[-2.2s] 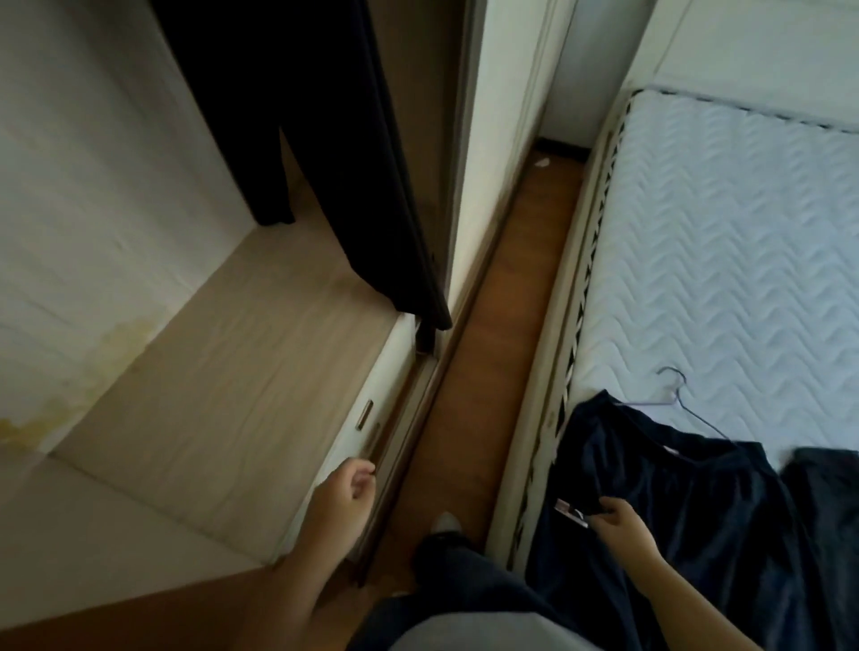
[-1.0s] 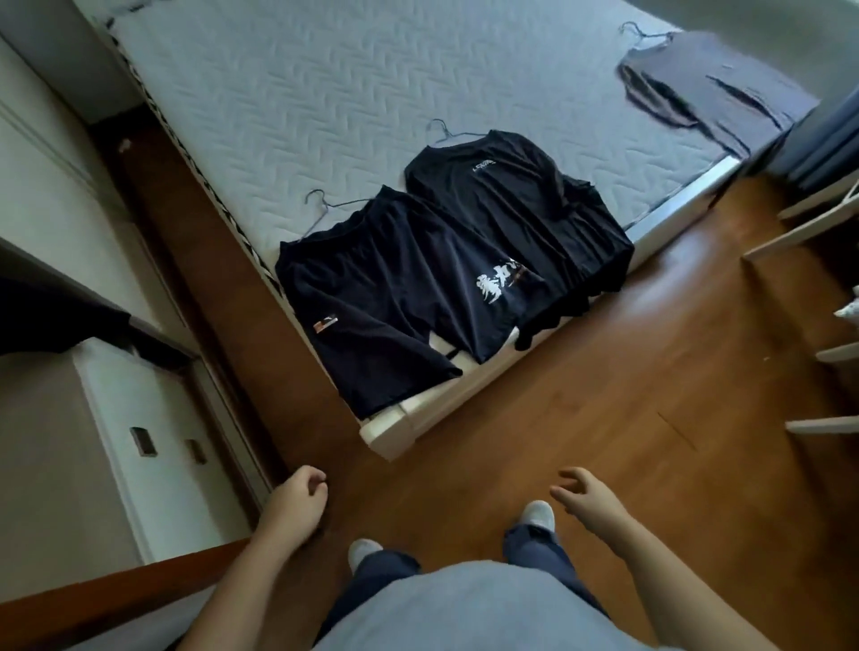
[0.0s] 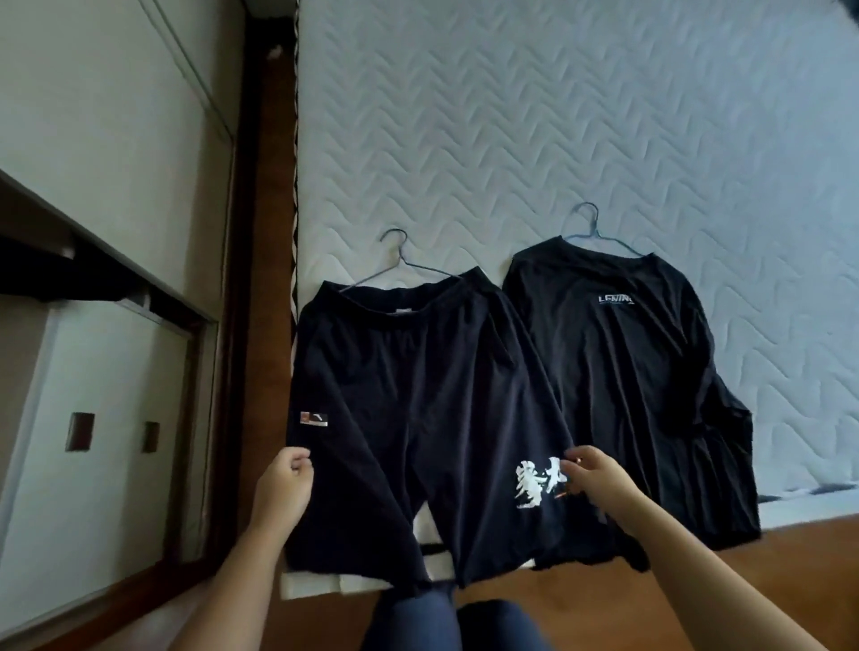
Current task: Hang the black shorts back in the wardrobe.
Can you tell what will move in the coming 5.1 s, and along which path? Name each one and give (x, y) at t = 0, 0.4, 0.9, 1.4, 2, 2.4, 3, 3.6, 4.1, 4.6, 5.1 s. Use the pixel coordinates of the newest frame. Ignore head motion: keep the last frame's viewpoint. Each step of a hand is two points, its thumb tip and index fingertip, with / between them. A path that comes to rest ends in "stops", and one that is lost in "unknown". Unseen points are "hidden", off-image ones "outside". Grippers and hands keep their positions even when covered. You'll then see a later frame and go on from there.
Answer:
black shorts on purple hanger: (419, 423) (419, 423) (422, 400) (434, 426) (473, 509) (411, 578) outside outside outside outside hidden
left hand: (303, 460)/(309, 453) (310, 342)/(306, 339) (316, 312)/(301, 311) (288, 344)/(284, 343) (242, 543)/(235, 527) outside unknown
right hand: (561, 465)/(562, 457) (497, 298)/(503, 291) (485, 294)/(494, 288) (517, 318)/(519, 314) (563, 380)/(560, 368) (454, 415)/(449, 408) outside outside outside unknown

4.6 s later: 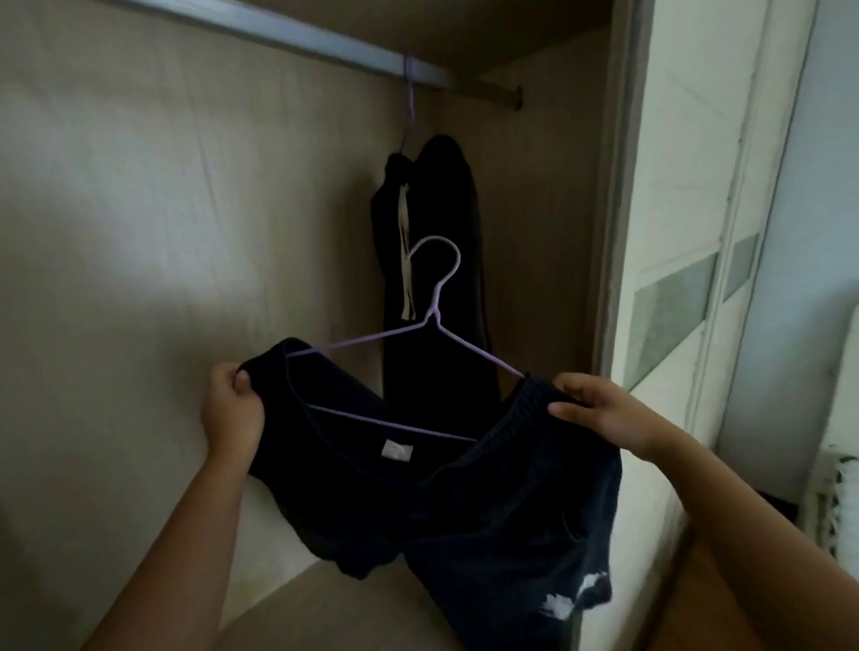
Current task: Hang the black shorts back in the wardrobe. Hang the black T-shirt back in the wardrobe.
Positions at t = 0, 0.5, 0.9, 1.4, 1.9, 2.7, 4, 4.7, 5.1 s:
black shorts on purple hanger: (436, 503) (350, 388) (345, 328) (397, 321) (385, 346) (375, 464) stops
left hand: (236, 373)/(239, 369) (197, 316)/(192, 301) (203, 363)/(214, 352) (198, 363)/(207, 350) (261, 416)/(272, 407) outside unknown
right hand: (545, 406)/(555, 413) (434, 258)/(430, 266) (391, 133)/(401, 145) (402, 156)/(410, 172) (425, 242)/(431, 231) outside unknown

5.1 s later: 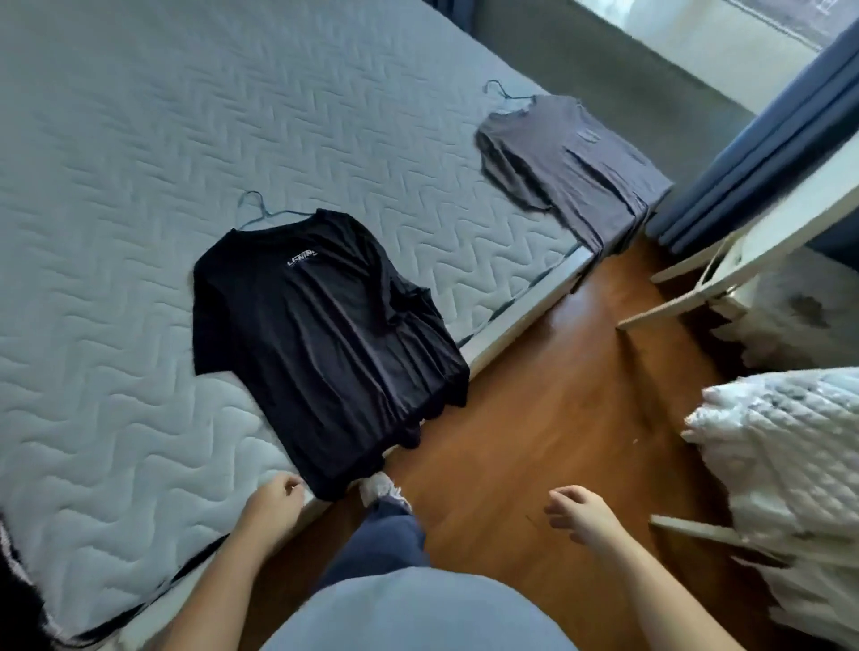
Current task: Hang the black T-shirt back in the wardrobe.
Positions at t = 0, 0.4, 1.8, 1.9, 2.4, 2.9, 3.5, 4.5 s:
black T-shirt on blue hanger: (333, 342) (333, 342) (326, 308) (326, 307) (350, 326) (348, 252) (118, 345) hidden
left hand: (297, 489)/(305, 490) (306, 407)/(314, 407) (204, 260)/(202, 264) (206, 261)/(210, 264) (231, 303)/(233, 305) (127, 218)/(142, 213) unknown
right hand: (550, 494)/(546, 499) (468, 348)/(467, 350) (342, 215)/(345, 221) (346, 215)/(346, 220) (387, 228)/(383, 226) (348, 91)/(346, 81) outside unknown

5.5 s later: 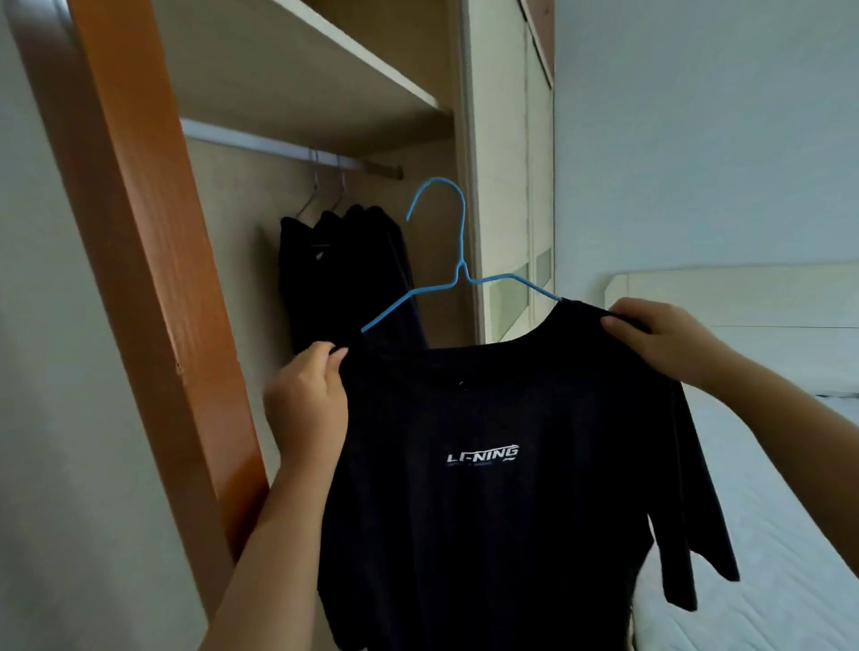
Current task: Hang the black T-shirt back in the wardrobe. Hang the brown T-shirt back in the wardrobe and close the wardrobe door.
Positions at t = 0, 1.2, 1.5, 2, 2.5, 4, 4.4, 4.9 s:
black T-shirt on blue hanger: (490, 503) (373, 403) (320, 359) (283, 338) (324, 340) (402, 526) hidden hidden
left hand: (332, 350)/(333, 363) (260, 327)/(245, 319) (250, 343)/(244, 330) (247, 342)/(256, 329) (267, 348)/(276, 344) outside outside unknown
right hand: (602, 318)/(601, 335) (415, 290)/(413, 306) (360, 242)/(360, 263) (312, 204)/(318, 223) (325, 231)/(324, 235) outside unknown

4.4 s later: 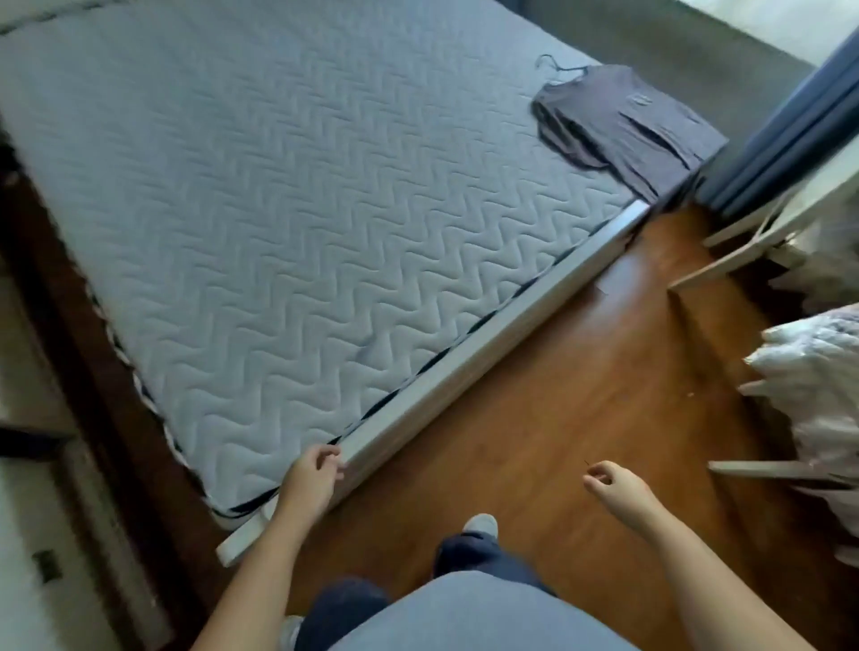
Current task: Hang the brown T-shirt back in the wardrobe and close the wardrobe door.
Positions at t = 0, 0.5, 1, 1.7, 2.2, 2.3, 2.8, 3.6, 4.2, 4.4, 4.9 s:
brown T-shirt on blue hanger: (631, 128) (631, 128) (631, 128) (631, 128) (631, 128) (631, 128) (631, 128) (602, 127) (670, 107) (678, 97) (709, 97)
left hand: (328, 458)/(338, 457) (541, 332)/(538, 336) (602, 225)/(611, 222) (662, 143)/(666, 145) (602, 110)/(603, 113) (591, 105)/(589, 108) (535, 97)/(524, 102) (540, 110)/(525, 115) (616, 94)/(624, 90) (625, 83)/(629, 92) (685, 133)/(694, 137)
right hand: (582, 478)/(585, 475) (727, 493)/(725, 502) (794, 250)/(784, 252) (805, 159)/(799, 167) (705, 93)/(704, 98) (686, 87)/(683, 95) (604, 64)/(601, 63) (608, 75)/(618, 75) (685, 58)/(696, 58) (694, 52)/(702, 45) (672, 49)/(680, 41)

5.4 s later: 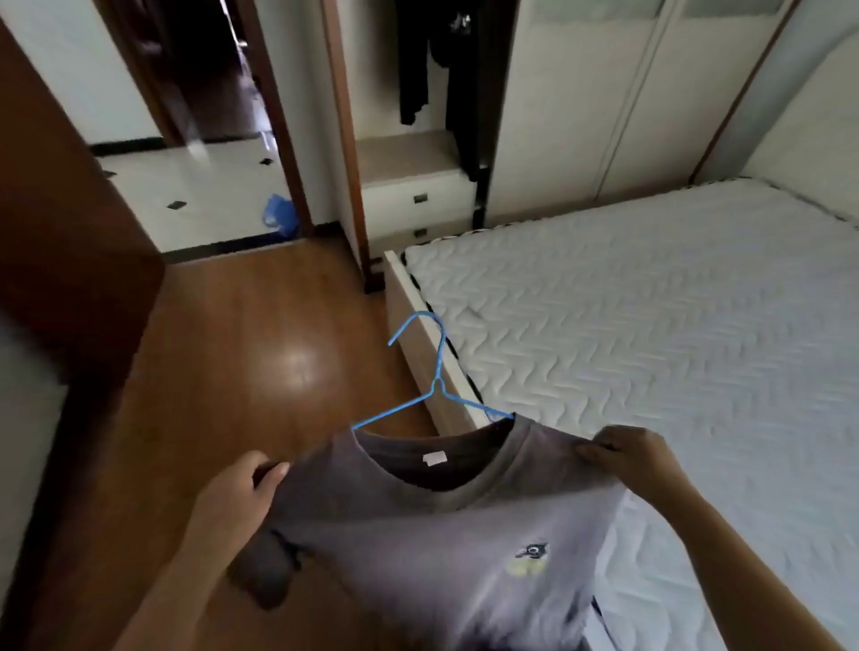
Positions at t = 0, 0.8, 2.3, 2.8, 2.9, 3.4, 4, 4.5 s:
brown T-shirt on blue hanger: (450, 550) (305, 205) (356, 114) (380, 66) (376, 51) (371, 11) outside outside
left hand: (283, 462)/(271, 473) (131, 71)/(129, 82) (327, 48)/(327, 53) (369, 13)/(375, 9) (362, 2)/outside outside outside outside
right hand: (578, 451)/(594, 466) (371, 72)/(380, 80) (419, 68)/(421, 77) (446, 37)/(441, 39) (447, 25)/(441, 27) outside outside outside

